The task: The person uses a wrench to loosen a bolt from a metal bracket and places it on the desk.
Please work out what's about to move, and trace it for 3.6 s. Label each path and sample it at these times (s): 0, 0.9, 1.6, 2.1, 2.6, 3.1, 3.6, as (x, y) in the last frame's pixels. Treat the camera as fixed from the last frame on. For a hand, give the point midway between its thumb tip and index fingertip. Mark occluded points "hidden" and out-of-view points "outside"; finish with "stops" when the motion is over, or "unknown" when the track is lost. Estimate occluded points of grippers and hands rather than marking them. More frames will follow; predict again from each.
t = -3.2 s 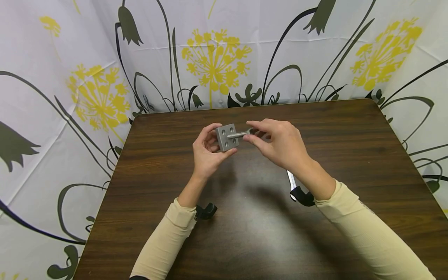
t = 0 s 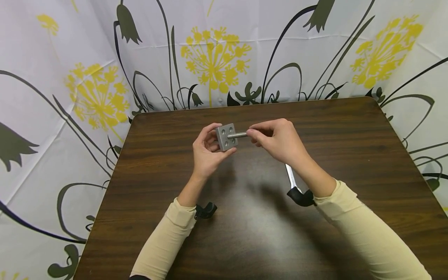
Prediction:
square metal bracket with holes: (227, 137) (224, 136) (229, 141) (234, 151) (238, 162) (240, 167) hidden
silver hex bolt: (239, 135) (241, 134) (260, 131) (267, 147) (269, 159) (270, 167) hidden
left hand: (220, 138) (217, 137) (221, 143) (226, 153) (229, 162) (231, 167) unknown
right hand: (238, 133) (240, 140) (252, 146) (259, 159) (261, 171) (261, 175) unknown

